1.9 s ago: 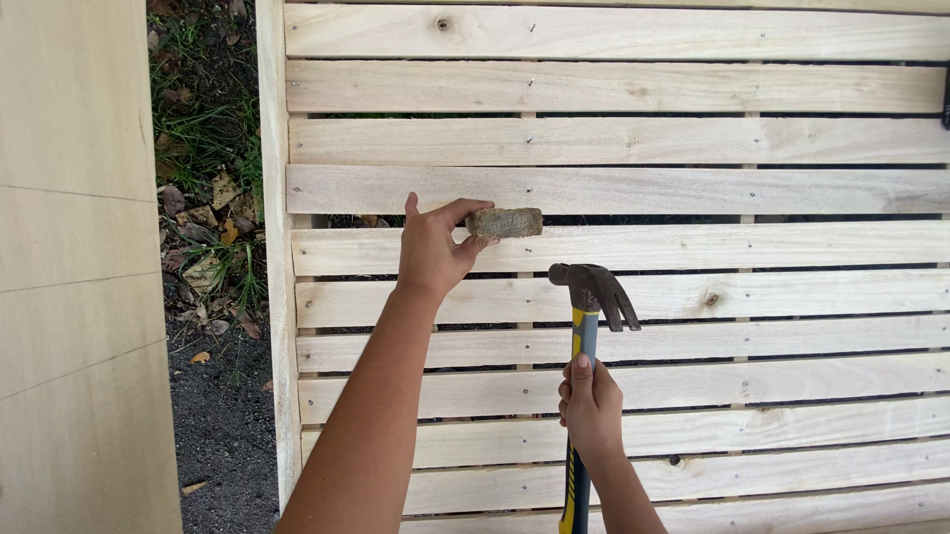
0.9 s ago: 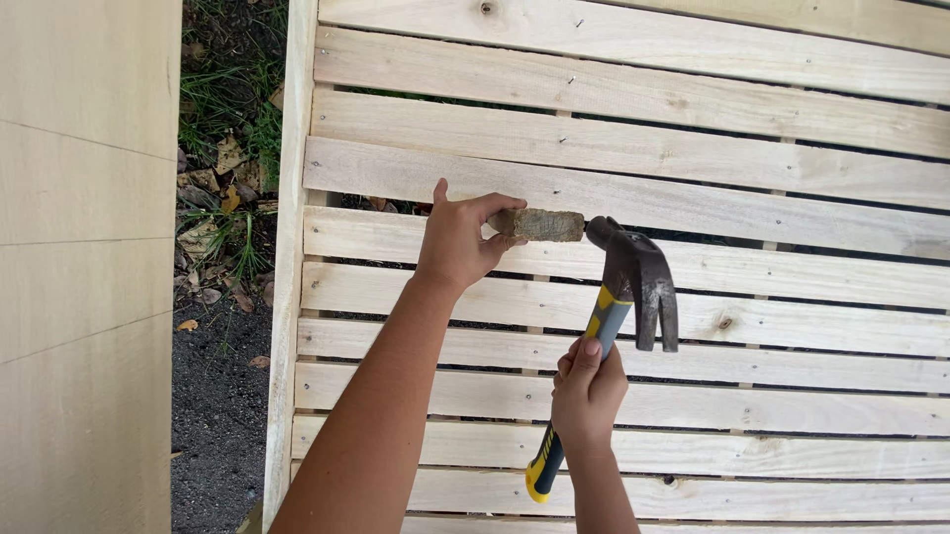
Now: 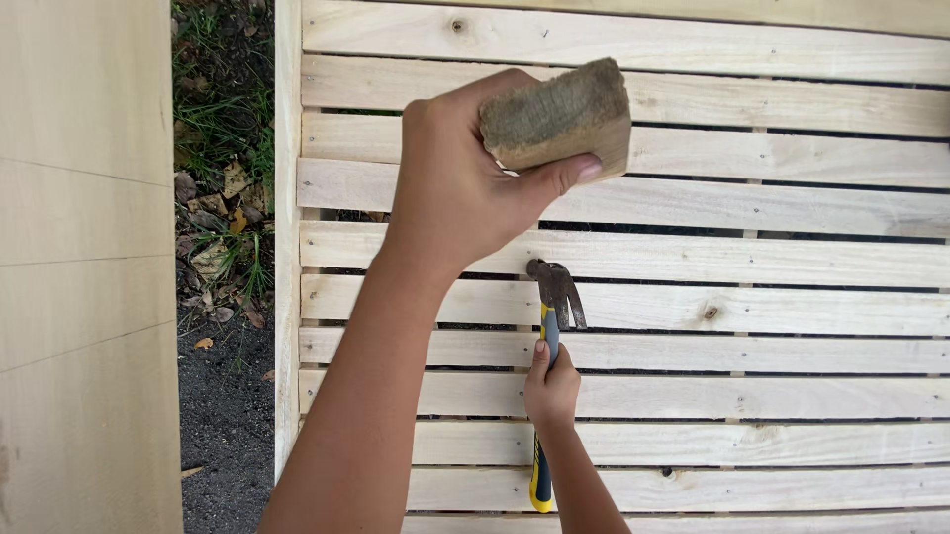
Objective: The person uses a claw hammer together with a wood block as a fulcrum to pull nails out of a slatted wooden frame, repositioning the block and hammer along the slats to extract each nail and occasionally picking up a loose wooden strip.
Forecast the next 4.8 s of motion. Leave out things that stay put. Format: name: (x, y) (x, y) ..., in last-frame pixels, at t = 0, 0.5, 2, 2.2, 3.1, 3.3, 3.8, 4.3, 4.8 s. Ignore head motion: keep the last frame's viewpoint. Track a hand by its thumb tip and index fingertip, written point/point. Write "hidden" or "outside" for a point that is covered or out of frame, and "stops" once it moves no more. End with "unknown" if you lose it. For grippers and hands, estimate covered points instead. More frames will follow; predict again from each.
claw hammer with yellow and gray handle: (548, 353) (530, 337) (342, 268) (380, 276) (542, 359) (564, 345) (641, 192) (676, 202) (708, 204)
tapered wood block: (561, 123) (387, 404) (410, 413) (381, 396) (460, 130) (480, 121) (503, 126) (498, 147) (497, 156)
left hand: (577, 193)/(549, 142) (341, 342)/(343, 344) (335, 340)/(336, 333) (318, 330)/(301, 333) (480, 150)/(462, 115) (499, 143)/(479, 106) (520, 147)/(493, 120) (512, 170)/(491, 144) (507, 177)/(492, 150)
right hand: (540, 338)/(536, 362) (521, 324)/(517, 351) (326, 259)/(360, 277) (350, 247)/(375, 283) (530, 337)/(521, 367) (561, 320)/(547, 355) (635, 157)/(624, 242) (679, 204)/(640, 268) (687, 211)/(628, 266)

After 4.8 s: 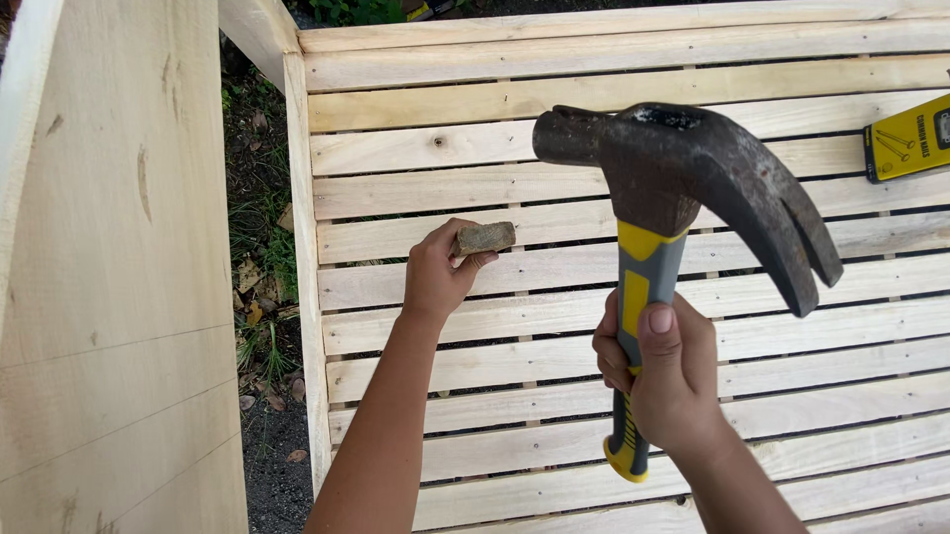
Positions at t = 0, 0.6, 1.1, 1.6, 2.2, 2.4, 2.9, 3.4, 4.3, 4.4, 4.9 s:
claw hammer with yellow and gray handle: (647, 282) (568, 315) (588, 411) (572, 422) (574, 419) (583, 419) (585, 422) (570, 433) (577, 430) (584, 424) (559, 369)
tapered wood block: (485, 239) (479, 242) (483, 240) (475, 237) (392, 234) (504, 235) (384, 224) (372, 262) (498, 263) stops
left hand: (497, 254)/(481, 234) (498, 252)/(484, 229) (494, 255)/(478, 238) (485, 251)/(473, 231) (401, 229)/(385, 207) (492, 260)/(477, 237) (357, 213)/(321, 198) (297, 246)/(298, 252) (533, 267)/(495, 256) (532, 266)/(495, 258) (530, 258)/(495, 254)
right hand: (631, 292)/(600, 330) (562, 304)/(559, 341) (591, 408)/(573, 444) (570, 425)/(562, 457) (576, 426)/(566, 456) (586, 426)/(573, 458) (587, 425)/(572, 458) (571, 438)/(558, 472) (576, 437)/(565, 465) (584, 434)/(568, 459) (564, 398)/(555, 420)

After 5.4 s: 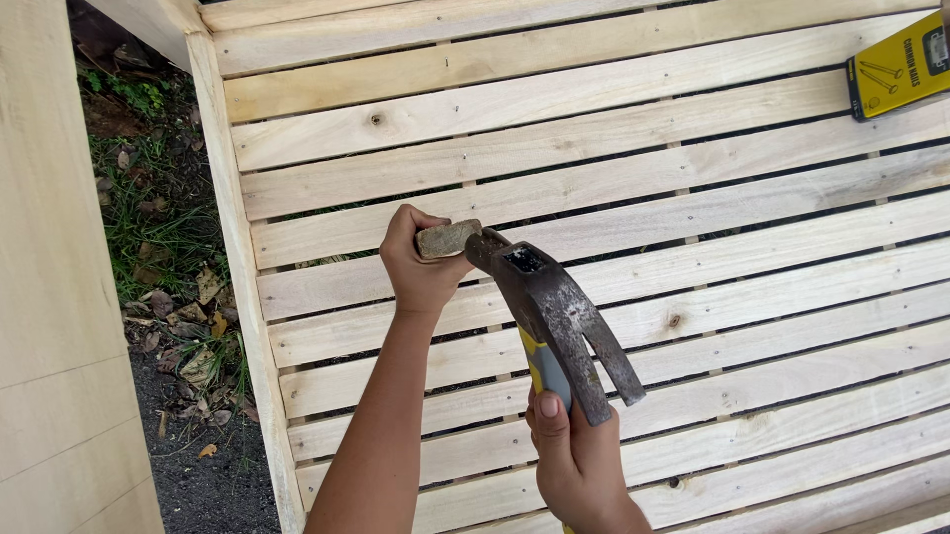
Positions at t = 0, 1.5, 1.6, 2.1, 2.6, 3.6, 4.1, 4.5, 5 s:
claw hammer with yellow and gray handle: (549, 363) (535, 298) (520, 308) (515, 316) (395, 327) (293, 308) (402, 434) outside outside
tapered wood block: (448, 239) (430, 199) (430, 198) (343, 88) (367, 445) (367, 449) (368, 498) outside outside
left hand: (488, 239)/(441, 236) (434, 222)/(417, 188) (435, 220)/(417, 188) (355, 67)/(314, 50) (338, 383)/(308, 370) (343, 389)/(324, 383) (308, 438)/(294, 417) (384, 532)/(415, 511) outside
right hand: (537, 374)/(523, 401) (519, 284)/(515, 311) (513, 287)/(513, 316) (498, 294)/(506, 326) (370, 310)/(388, 339) (249, 297)/(299, 317) (362, 434)/(396, 450) outside outside

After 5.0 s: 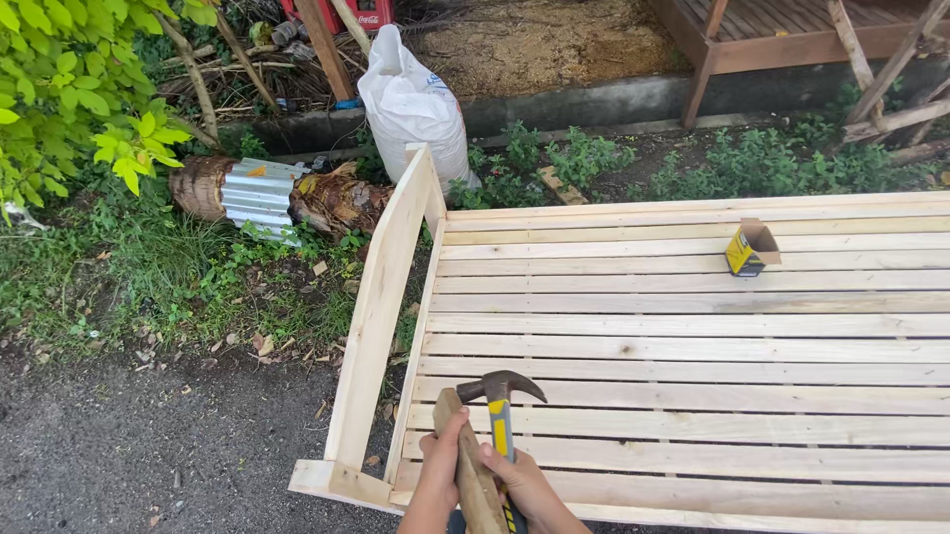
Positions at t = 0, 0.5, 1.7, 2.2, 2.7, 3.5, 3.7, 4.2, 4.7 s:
claw hammer with yellow and gray handle: (502, 442) (352, 449) (257, 280) (312, 210) (374, 175) (441, 165) (452, 161) (468, 152) (514, 168)
tapered wood block: (471, 463) (327, 450) (246, 284) (304, 212) (353, 150) (466, 123) (479, 128) (507, 142) (551, 164)
left hand: (462, 409)/(451, 433) (305, 398)/(310, 409) (248, 267)/(265, 292) (306, 194)/(318, 219) (363, 135)/(368, 153) (482, 114)/(476, 132) (495, 122)/(486, 139) (518, 141)/(509, 153) (561, 163)/(548, 176)
right hand: (474, 434)/(470, 456) (316, 481)/(334, 484) (234, 291)/(235, 294) (294, 213)/(293, 220) (378, 165)/(377, 168) (449, 159)/(446, 161) (454, 155)/(450, 157) (468, 145)/(465, 149) (517, 161)/(514, 162)

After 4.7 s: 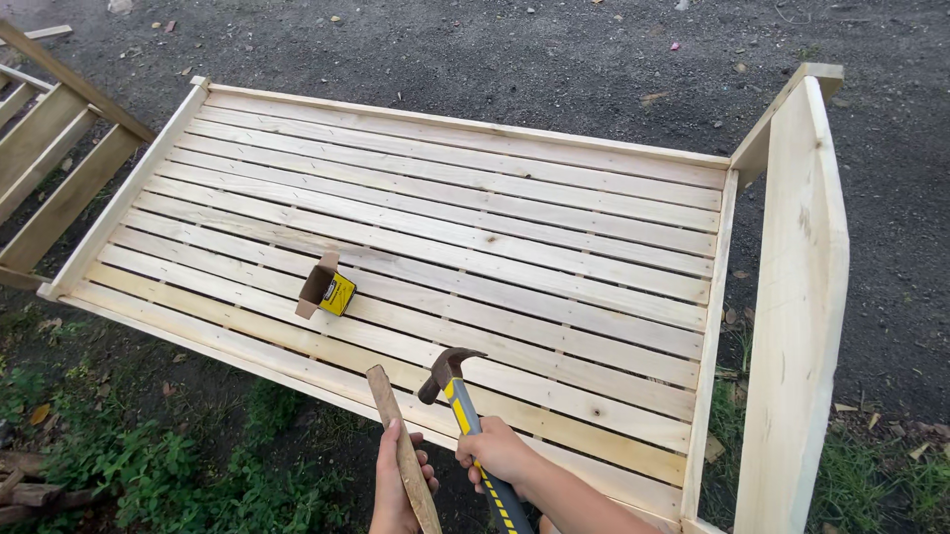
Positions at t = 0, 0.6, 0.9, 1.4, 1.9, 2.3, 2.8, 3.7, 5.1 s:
claw hammer with yellow and gray handle: (472, 433) (611, 480) outside (590, 483) (598, 445) (599, 441) (534, 372) (583, 415) (579, 409)
tapered wood block: (404, 449) (421, 363) (429, 339) (458, 396) (501, 315) (532, 324) (539, 331) stops
left hand: (393, 422)/(418, 440) (451, 365)/(418, 344) (454, 332)/(425, 320) (485, 388)/(463, 385) (521, 310)/(500, 300) (557, 326)/(537, 311) (551, 337)/(533, 320) (536, 337)/(538, 323) (540, 338)/(542, 324)
right hand: (461, 450)/(468, 454) (582, 477)/(586, 486) outside (562, 494)/(568, 501) (577, 452)/(579, 460) (581, 448)/(580, 465) (531, 374)/(530, 387) (573, 416)/(569, 432) (577, 393)/(570, 419)

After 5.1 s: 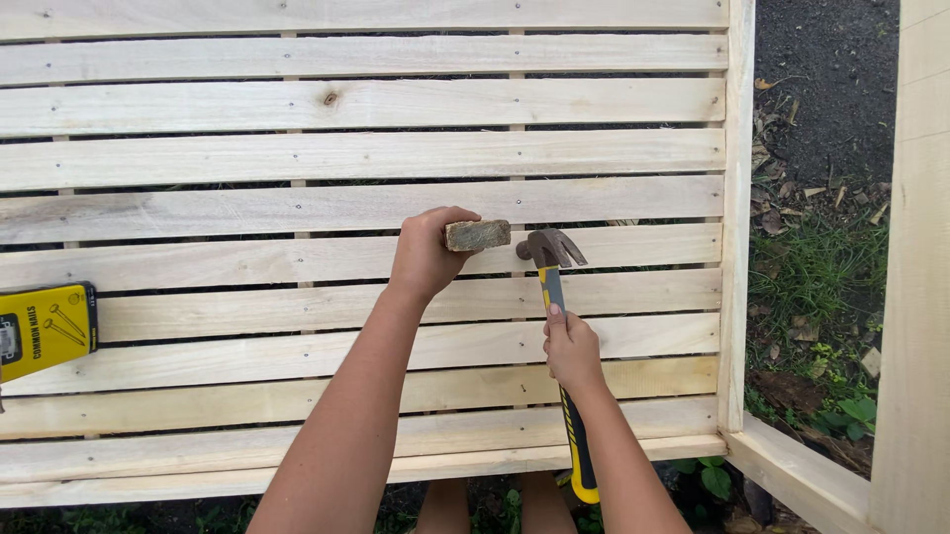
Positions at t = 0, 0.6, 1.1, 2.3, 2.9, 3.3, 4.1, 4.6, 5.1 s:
claw hammer with yellow and gray handle: (560, 326) (579, 432) (591, 417) (516, 472) (540, 480) (580, 402) (578, 442) (548, 364) (547, 350)
tapered wood block: (478, 236) (459, 250) (416, 330) (465, 349) (457, 345) (472, 346) (483, 343) stops
left hand: (477, 245)/(474, 222) (473, 256)/(472, 232) (441, 343)/(441, 313) (469, 356)/(469, 327) (459, 348)/(467, 323) stops
right hand: (553, 306)/(549, 341) (582, 426)/(560, 450) (597, 407)/(572, 435) (526, 510)/(521, 502) (568, 531)/(551, 484) (583, 405)/(566, 428) (574, 468)/(556, 480) (538, 347)/(544, 362) (538, 338)/(542, 361)

